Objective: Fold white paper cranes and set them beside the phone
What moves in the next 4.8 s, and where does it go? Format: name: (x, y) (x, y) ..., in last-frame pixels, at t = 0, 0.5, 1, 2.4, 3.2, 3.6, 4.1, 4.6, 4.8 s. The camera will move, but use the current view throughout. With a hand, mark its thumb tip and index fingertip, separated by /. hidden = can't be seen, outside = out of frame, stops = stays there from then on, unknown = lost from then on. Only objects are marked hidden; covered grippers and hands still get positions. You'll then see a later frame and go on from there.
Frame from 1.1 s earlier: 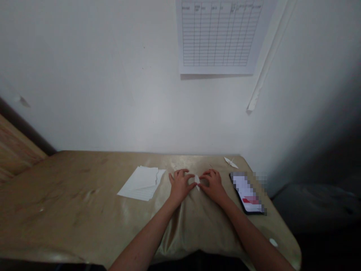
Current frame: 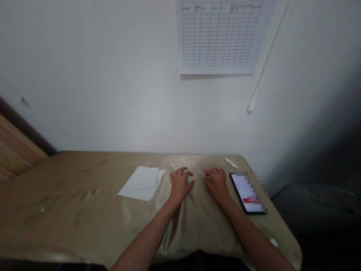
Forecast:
white paper crane: (203, 174) (200, 179) (199, 182) stops
left hand: (192, 183)/(192, 176) (194, 183)/(195, 180) (198, 184)/(197, 179) (198, 184)/(198, 182) stops
right hand: (206, 178)/(202, 173) (204, 180)/(201, 181) (201, 183)/(200, 178) (203, 181)/(201, 182) (204, 185)/(199, 187) (204, 183)/(200, 186) stops

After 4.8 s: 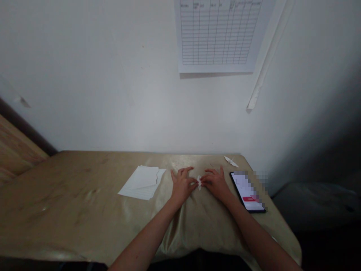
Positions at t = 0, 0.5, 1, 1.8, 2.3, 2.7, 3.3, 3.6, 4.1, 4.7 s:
left hand: (197, 186)/(198, 183) (197, 185)/(199, 184) (197, 185)/(198, 185) (197, 187)/(197, 178) (198, 187)/(199, 179) (197, 182)/(198, 179) (199, 181)/(199, 179) (198, 179)/(198, 176) (198, 181)/(199, 179) (197, 181)/(198, 181)
right hand: (203, 181)/(200, 183) (203, 181)/(199, 183) (202, 181)/(200, 183) (202, 183)/(200, 178) (202, 184)/(200, 176) (202, 183)/(202, 174) (203, 179)/(203, 179) (202, 178)/(200, 176) (201, 178)/(200, 178) (201, 180)/(200, 180)

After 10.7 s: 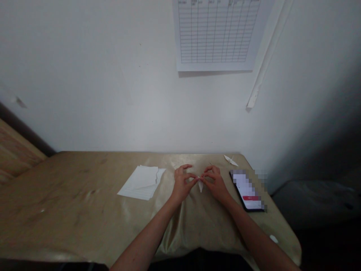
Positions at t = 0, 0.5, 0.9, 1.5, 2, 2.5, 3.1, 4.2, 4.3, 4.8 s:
white paper crane: (200, 184) (201, 184) (202, 184) (199, 178) (200, 175) (199, 182) stops
left hand: (198, 178)/(198, 178) (198, 178)/(198, 178) (198, 179)/(198, 179) (194, 175)/(194, 175) (192, 173)/(194, 172) (194, 179)/(194, 179) stops

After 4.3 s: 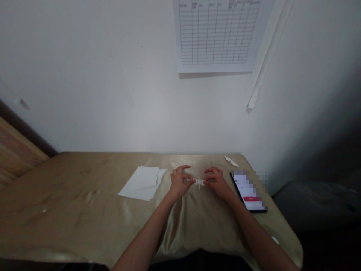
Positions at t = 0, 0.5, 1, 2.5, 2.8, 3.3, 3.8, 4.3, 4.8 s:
white paper crane: (199, 182) (199, 181) (199, 180) (221, 164) (224, 163) stops
left hand: (193, 180)/(193, 181) (193, 180)/(193, 180) (193, 180)/(192, 181) (190, 176)/(189, 174) (191, 176)/(190, 175) (191, 177)/(190, 175) (192, 178)/(191, 176) (193, 185)/(194, 175) (191, 183)/(194, 174)
right hand: (204, 182)/(205, 184) (205, 181)/(205, 183) (204, 181)/(205, 183) (226, 168)/(224, 168) (229, 167)/(228, 169) (232, 168)/(229, 169) (229, 169)/(227, 169) (212, 173)/(210, 164) (201, 183)/(200, 173)

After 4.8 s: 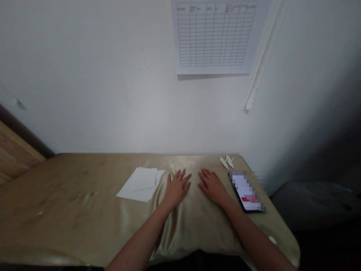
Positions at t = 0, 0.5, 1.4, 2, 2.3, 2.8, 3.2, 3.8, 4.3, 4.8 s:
white paper sheet: (139, 183) (139, 183) (140, 182) (139, 182) (139, 182) (140, 181) (141, 181) (141, 182) (145, 181) (166, 173)
left hand: (190, 183)/(192, 175) (184, 183)/(187, 174) (150, 182)/(150, 182) (149, 184)/(149, 179) (152, 184)/(148, 178) (147, 181)/(148, 182) (148, 183)/(147, 179) (149, 181)/(145, 185) (144, 176)/(145, 179) (167, 173)/(166, 176)

